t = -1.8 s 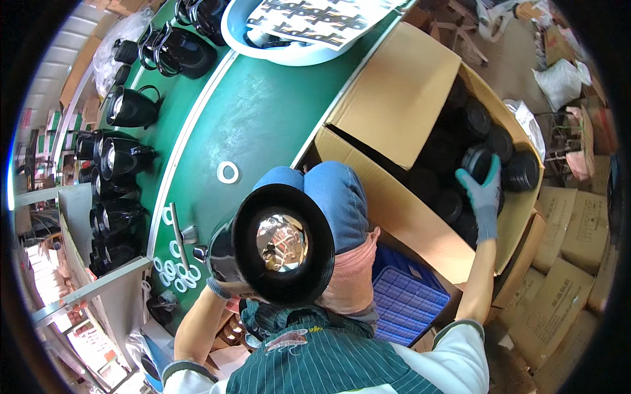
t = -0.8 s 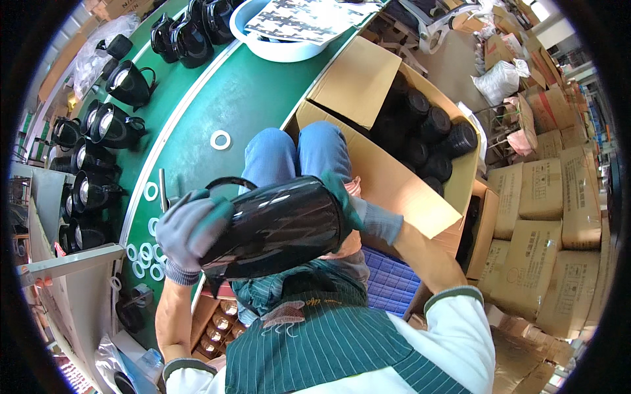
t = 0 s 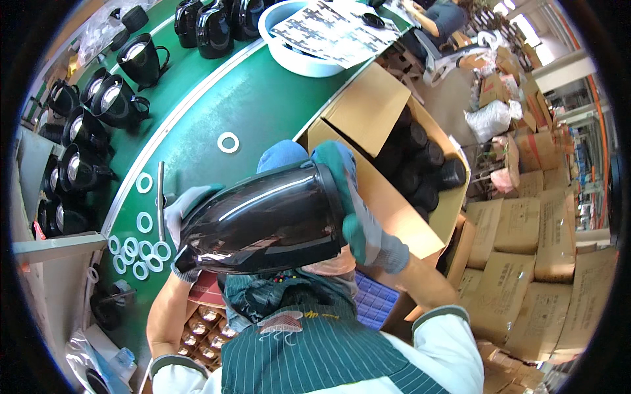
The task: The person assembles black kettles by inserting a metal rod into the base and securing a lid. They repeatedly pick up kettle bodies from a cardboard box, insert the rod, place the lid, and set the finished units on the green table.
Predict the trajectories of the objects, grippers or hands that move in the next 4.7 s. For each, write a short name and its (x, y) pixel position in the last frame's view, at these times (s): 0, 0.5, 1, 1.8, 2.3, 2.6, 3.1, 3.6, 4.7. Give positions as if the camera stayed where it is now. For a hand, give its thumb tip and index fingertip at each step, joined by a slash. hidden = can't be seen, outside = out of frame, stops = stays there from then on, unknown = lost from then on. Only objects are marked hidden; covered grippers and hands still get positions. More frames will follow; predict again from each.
black kettle body: (261, 222) (278, 230) (257, 211) (312, 209) (311, 213) (318, 205) (291, 229) (275, 219) (315, 250)
round black base cap: (330, 205) (337, 218) (333, 204) hidden hidden hidden (349, 256) (358, 210) (320, 220)
left hand: (220, 211)/(215, 192) (248, 237)/(251, 216) (206, 206)/(212, 189) (274, 247)/(273, 169) (311, 274)/(299, 205) (294, 249)/(275, 218) (245, 198)/(278, 192) (190, 245)/(180, 197) (310, 262)/(310, 213)
right hand: (341, 227)/(332, 152) (339, 200)/(311, 187) (322, 225)/(320, 184) (353, 177)/(330, 162) (371, 196)/(337, 171) (387, 174)/(348, 161) (344, 314)/(324, 255) (338, 217)/(355, 180) (340, 215)/(319, 194)

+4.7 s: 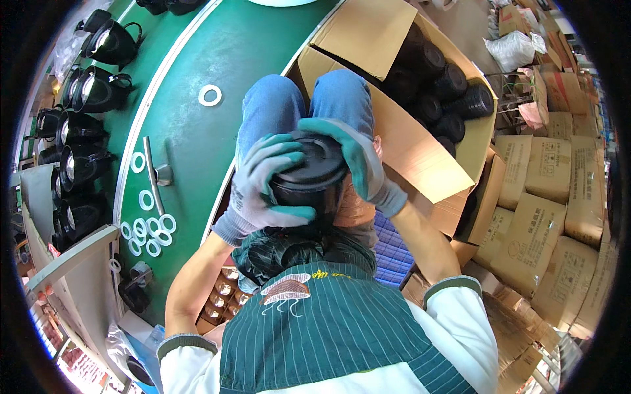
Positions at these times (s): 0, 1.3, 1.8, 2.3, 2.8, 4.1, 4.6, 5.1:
black kettle body: (306, 202) (293, 212) (293, 212) (293, 212) (293, 212) (293, 212) (304, 195) (311, 198)
round black base cap: (309, 163) (296, 184) (296, 184) (296, 184) (296, 184) (296, 184) (314, 167) (312, 172)
metal T-handle wrench: (155, 175) (298, 147) (274, 141) (265, 162) (297, 172) (200, 97) (184, 135) (184, 135)
left hand: (308, 214)/(299, 155) (279, 182)/(282, 132) (317, 179)/(269, 141) (325, 193)/(279, 141) (261, 138)/(268, 113) (186, 117)/(191, 104) (250, 169)/(245, 122) (305, 216)/(314, 173)
right hand: (332, 153)/(307, 129) (357, 94)/(316, 82) (255, 95)/(226, 110) (246, 104)/(225, 115) (366, 138)/(337, 136) (409, 148)/(389, 110) (355, 138)/(358, 121) (360, 136)/(326, 119)

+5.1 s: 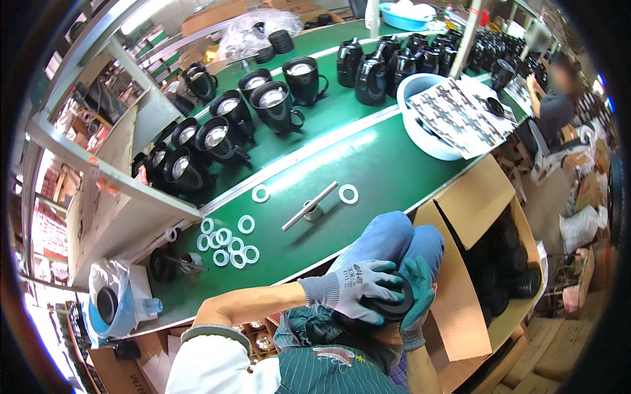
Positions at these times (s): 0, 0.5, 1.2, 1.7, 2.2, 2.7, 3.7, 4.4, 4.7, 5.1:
black kettle body: (380, 310) (373, 307) (398, 293) (350, 320) (259, 189) (253, 204) (259, 184) (157, 376) (119, 383) (119, 383)
round black base cap: (391, 294) (342, 193) (357, 181) stops
silver glass flask liner: hidden (381, 293) hidden hidden (375, 277) (347, 269) (349, 271) (325, 272) (300, 290) (270, 313)
white rubber gasket ring: hidden hidden hidden hidden (359, 275) (305, 267) hidden (244, 206) stops
left hand: (375, 319)/(398, 296) (308, 175)/(341, 172) (358, 345)/(378, 287) (327, 389)/(298, 332) (267, 190)/(236, 168) (306, 289)/(298, 252) (280, 202)/(269, 179) (170, 366)/(161, 363) (173, 337)/(153, 327) (271, 350)/(232, 321)
right hand: (434, 285)/(418, 262) (381, 320)/(392, 280) (436, 302)/(431, 281) (422, 298)/(406, 279) (410, 279)/(392, 263) (381, 275)/(360, 263) (375, 276)/(359, 269) (355, 267)/(338, 264) (330, 284)/(312, 278) (293, 299)/(296, 275)

